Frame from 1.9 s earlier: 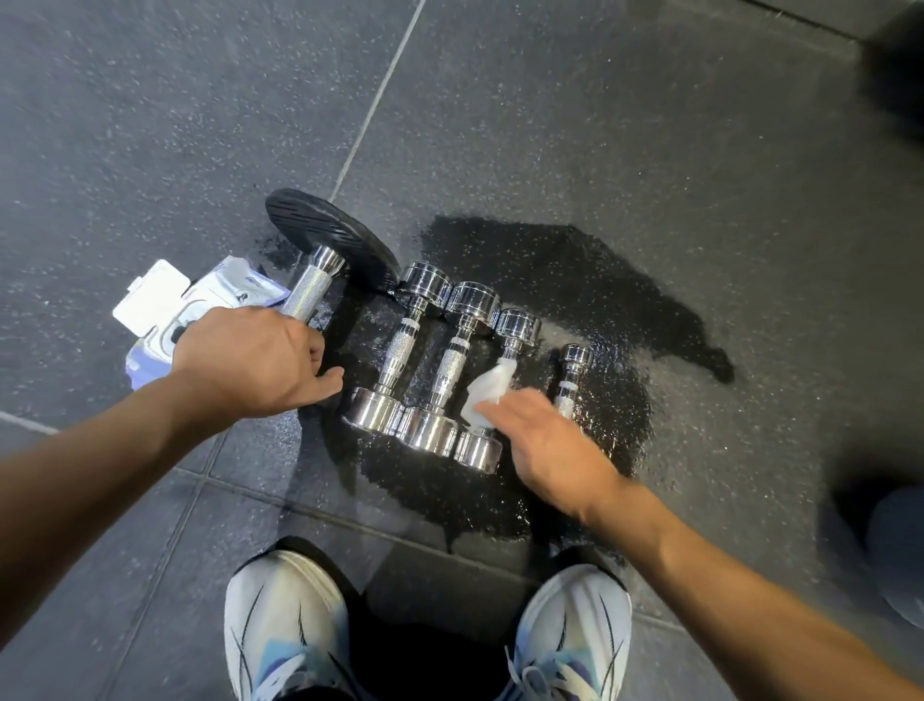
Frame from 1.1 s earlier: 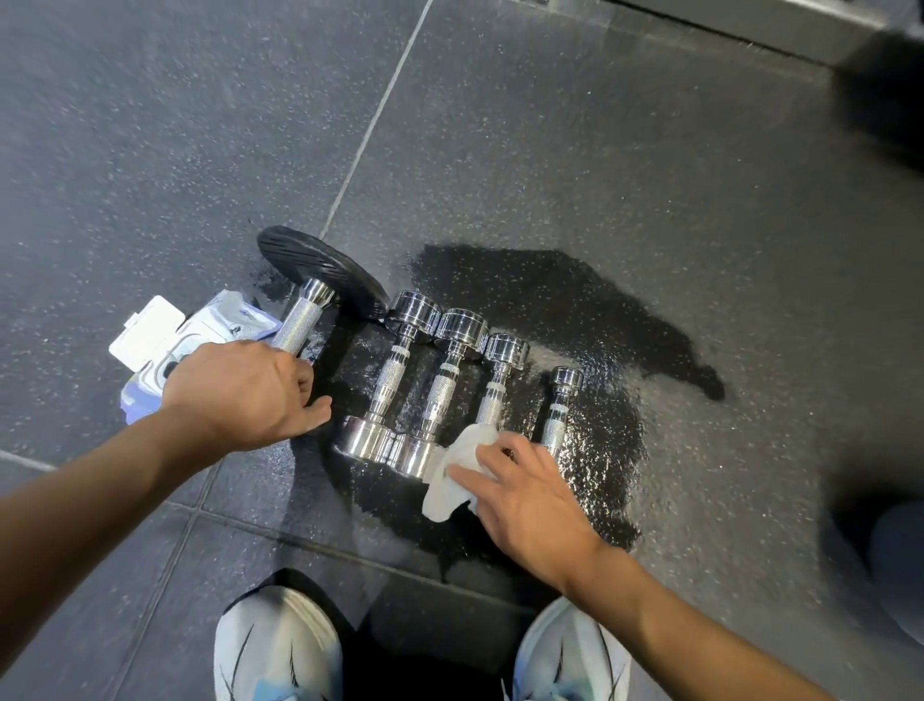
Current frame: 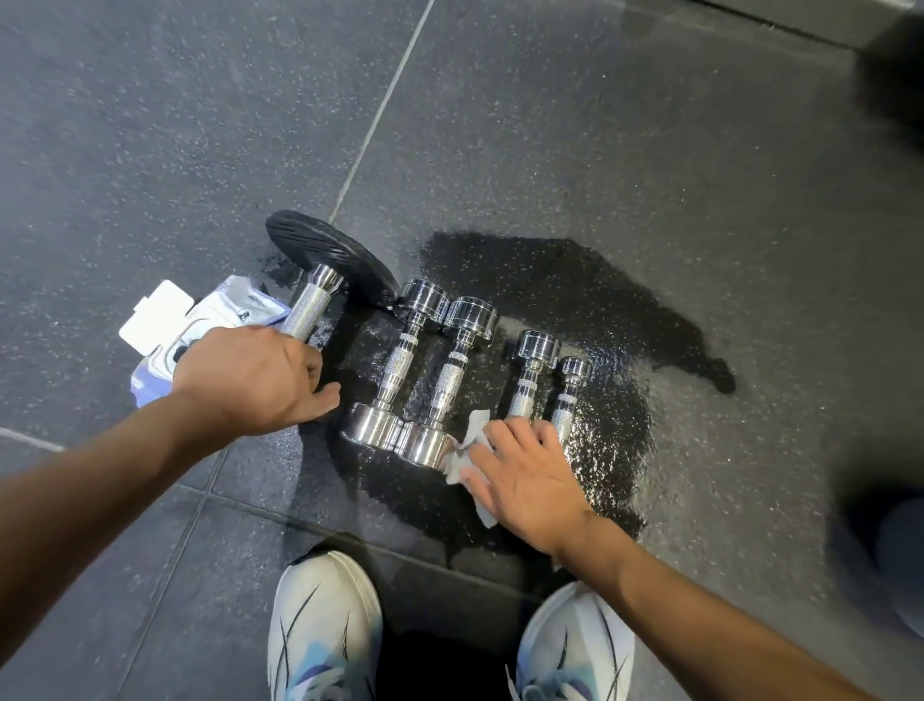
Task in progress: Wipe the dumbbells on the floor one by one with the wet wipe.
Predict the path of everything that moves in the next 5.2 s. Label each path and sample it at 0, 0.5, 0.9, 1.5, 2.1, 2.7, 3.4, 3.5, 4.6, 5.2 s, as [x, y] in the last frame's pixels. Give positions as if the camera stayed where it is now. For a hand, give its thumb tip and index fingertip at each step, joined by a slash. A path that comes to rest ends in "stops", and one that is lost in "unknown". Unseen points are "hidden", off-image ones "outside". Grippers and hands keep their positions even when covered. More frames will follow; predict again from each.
white wet wipe: [472, 455] [517, 452] [513, 454] [493, 405] [524, 327] [526, 334] [489, 417] [486, 423] [486, 382] [493, 401]
medium chrome dumbbell: [521, 405] [523, 411] [508, 409] [494, 405] stops
left hand: [347, 381]/[292, 388] [347, 389]/[315, 372] [461, 468]/[455, 461] [467, 496]/[477, 441] [453, 500]/[466, 452] [460, 486]/[465, 442] [438, 418]/[446, 420] [448, 424]/[453, 427] [492, 379]/[483, 378] [457, 366]/[463, 353]
right hand: [470, 469]/[483, 451] [538, 476]/[529, 452] [525, 477]/[513, 452] [510, 385]/[509, 396] [553, 330]/[544, 317] [559, 346]/[542, 307] [510, 446]/[476, 437] [514, 432]/[485, 432] [496, 389]/[504, 382] [518, 373]/[537, 389]

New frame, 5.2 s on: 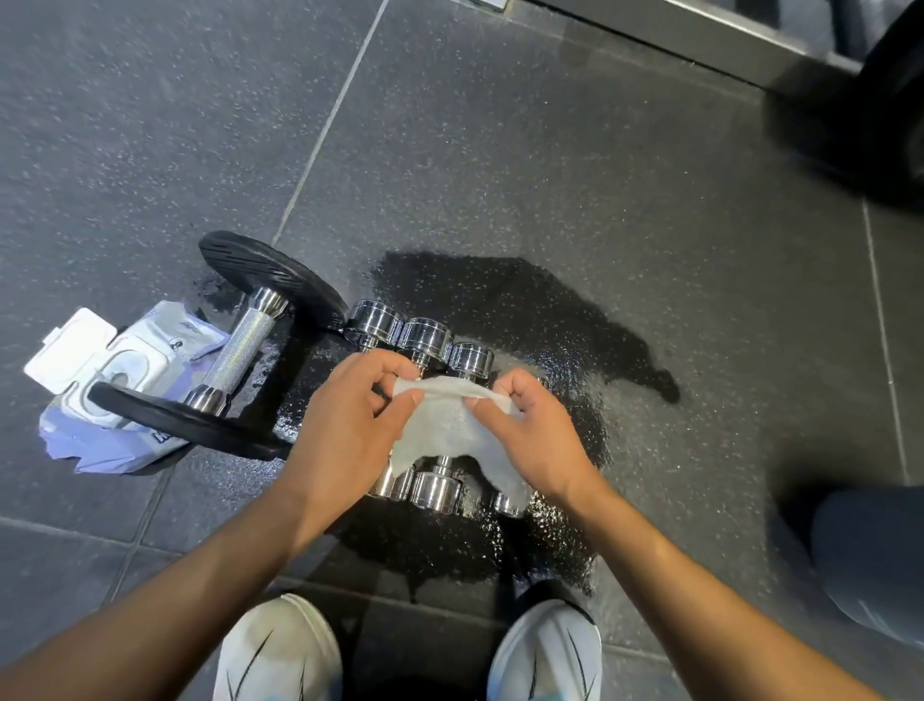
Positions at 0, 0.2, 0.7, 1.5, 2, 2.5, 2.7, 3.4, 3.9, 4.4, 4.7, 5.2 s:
white wet wipe: [452, 426] [473, 380] [446, 423] [442, 426] [430, 410] [432, 415] [442, 428] [441, 406] [439, 401] [432, 425] [435, 413] [438, 440]
left hand: [413, 393]/[418, 379] [409, 394]/[416, 382] [435, 527]/[440, 512] [450, 532]/[446, 494] [442, 535]/[441, 504] [434, 532]/[445, 486] [434, 529]/[443, 487] [440, 554]/[439, 512] [450, 552]/[441, 514] [446, 558]/[442, 507] stops
right hand: [475, 396]/[496, 411] [490, 381]/[506, 393] [446, 410]/[471, 414] [430, 434]/[447, 451] [448, 428]/[444, 420] [478, 447]/[434, 404] [471, 476]/[432, 431] [481, 428]/[426, 391] [481, 425]/[427, 390] [484, 478]/[414, 450] [473, 461]/[420, 426] [464, 484]/[449, 430]

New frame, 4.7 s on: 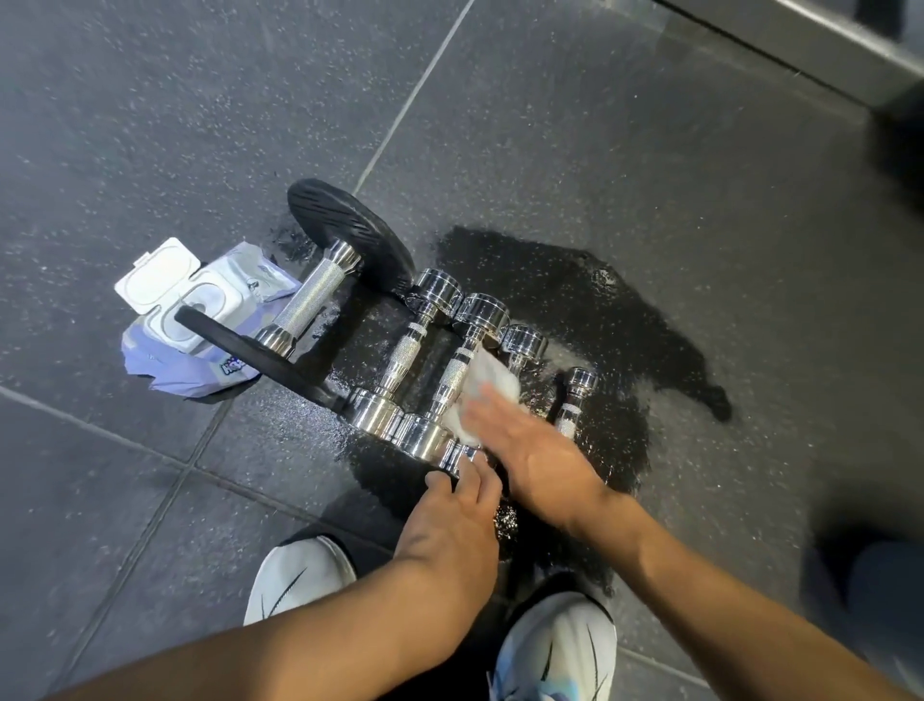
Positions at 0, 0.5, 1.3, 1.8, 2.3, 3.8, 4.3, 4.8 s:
white wet wipe: [485, 390] [485, 417] [497, 412] [502, 420] [449, 366] [486, 391] [471, 417] [485, 402]
right hand: [515, 443]/[469, 400] [505, 463]/[497, 408] [507, 408]/[497, 414] [527, 416]/[514, 411] [485, 405]/[430, 365] [513, 427]/[495, 374] [537, 462]/[477, 418] [549, 436]/[488, 376]

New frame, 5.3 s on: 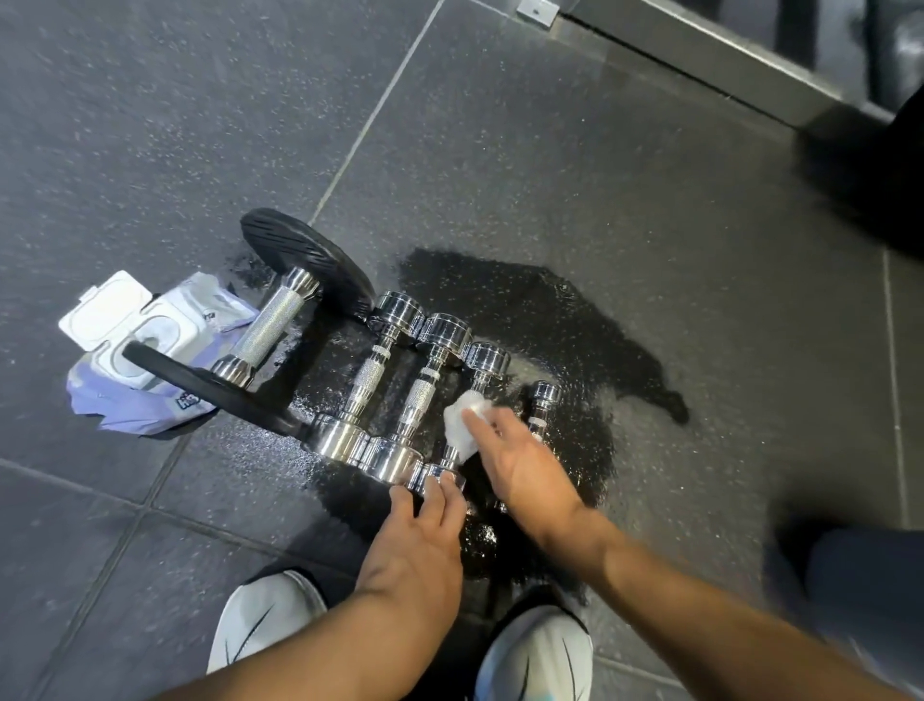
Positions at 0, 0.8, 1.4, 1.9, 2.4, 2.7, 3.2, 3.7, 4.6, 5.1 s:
white wet wipe: [465, 422] [470, 401] [461, 431] [462, 427] [469, 407] [462, 441] [450, 428] [467, 401] [461, 414] [468, 403]
left hand: [446, 553]/[450, 500] [441, 554]/[444, 508] [444, 541]/[449, 497] [442, 531]/[443, 486] [441, 536]/[446, 491] [446, 536]/[447, 489] [439, 544]/[447, 495] [437, 543]/[448, 492] [435, 540]/[449, 486] [438, 535]/[446, 485]
right hand: [495, 450]/[469, 408] [493, 402]/[475, 377] [467, 455]/[442, 433] [477, 440]/[446, 428] [486, 419]/[453, 405] [469, 459]/[438, 442] [457, 439]/[439, 423] [474, 421]/[464, 407] [480, 437]/[464, 408] [488, 428]/[477, 399]

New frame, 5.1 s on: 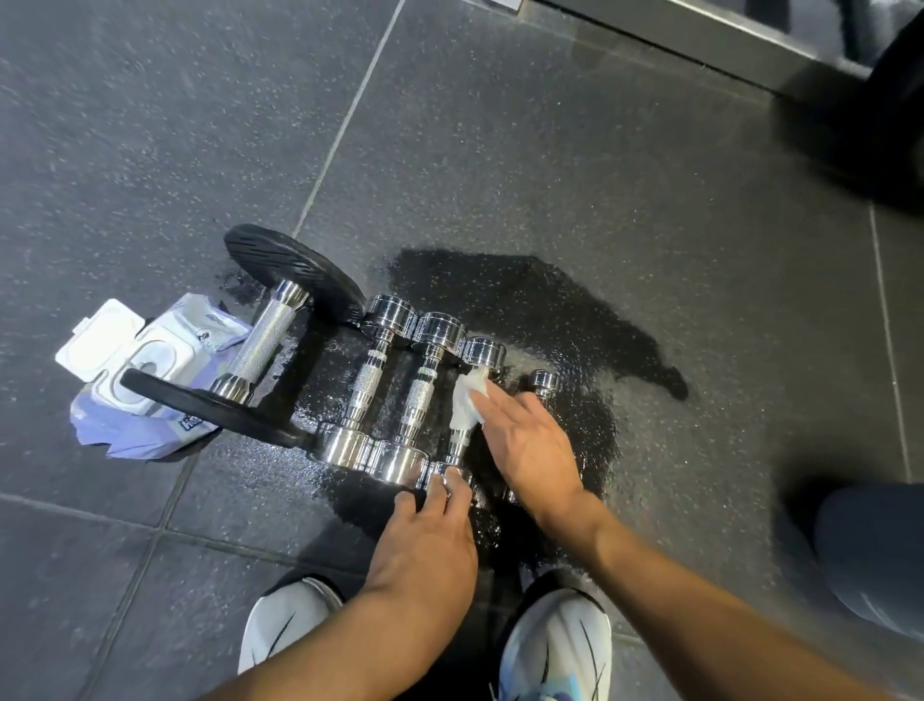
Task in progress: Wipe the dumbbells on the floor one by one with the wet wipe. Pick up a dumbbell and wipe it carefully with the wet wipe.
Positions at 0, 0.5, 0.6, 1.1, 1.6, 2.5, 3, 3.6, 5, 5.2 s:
white wet wipe: [468, 399] [464, 450] [466, 443] [471, 413] [496, 431] [476, 405] [443, 411] [449, 415] hidden hidden
smallest chrome dumbbell: [536, 415] [536, 415] [536, 415] [536, 415] [536, 415] [536, 415] [536, 415] [535, 435] hidden hidden
left hand: [449, 531]/[453, 481] [448, 531]/[457, 480] [449, 531]/[458, 480] [453, 529]/[455, 481] [488, 467]/[473, 466] [436, 354]/[460, 373] [459, 339]/[457, 366] [460, 330]/[455, 372] unknown
right hand: [489, 422]/[476, 394] [479, 466]/[476, 467] [485, 442]/[483, 430] [489, 416]/[482, 428] [512, 434]/[504, 428] [526, 400]/[514, 410] [465, 472]/[473, 400] [542, 408]/[545, 429] unknown

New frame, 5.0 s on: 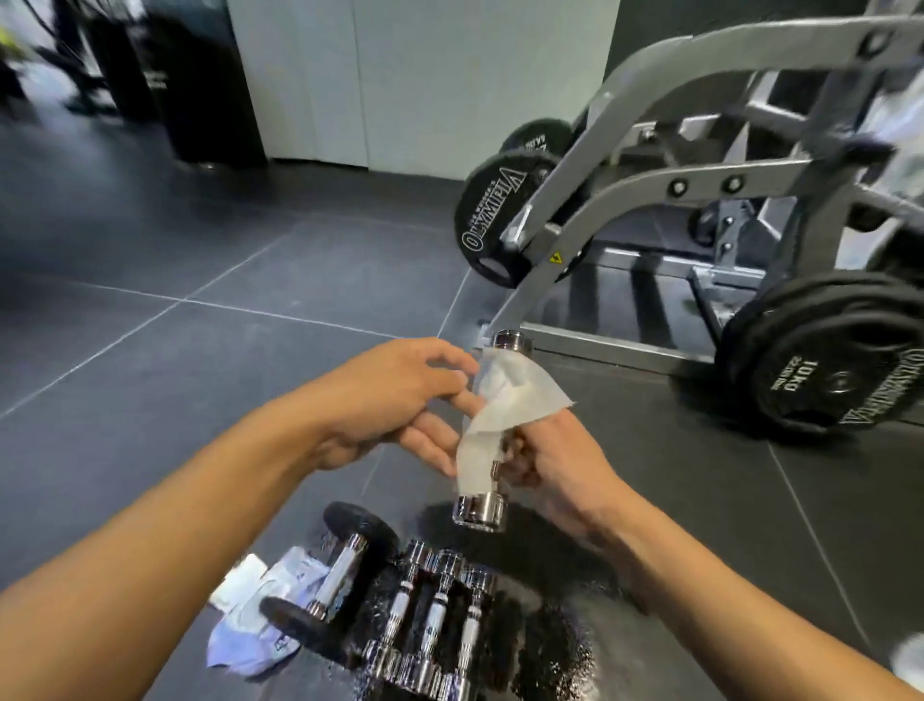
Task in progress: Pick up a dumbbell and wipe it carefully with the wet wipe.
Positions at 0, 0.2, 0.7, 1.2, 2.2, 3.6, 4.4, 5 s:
white wet wipe: [505, 408] [502, 394] [455, 452] [386, 467] [364, 461] [386, 422] [355, 425] [291, 439]
smallest chrome dumbbell: [494, 431] [489, 415] [437, 481] [372, 473] [338, 463] [380, 432] [378, 447] [377, 463]
left hand: [477, 387]/[487, 373] [508, 367]/[481, 379] [460, 385]/[484, 418] [409, 388]/[398, 416] [368, 404]/[367, 424] [368, 359]/[399, 383] [333, 375]/[363, 368] [331, 342]/[332, 386]
right hand: [488, 403]/[475, 408] [488, 380]/[479, 415] [452, 471]/[442, 486] [425, 401]/[416, 461] [328, 589]/[351, 563] [413, 563]/[411, 541] [393, 561]/[418, 538] [409, 579]/[433, 555]

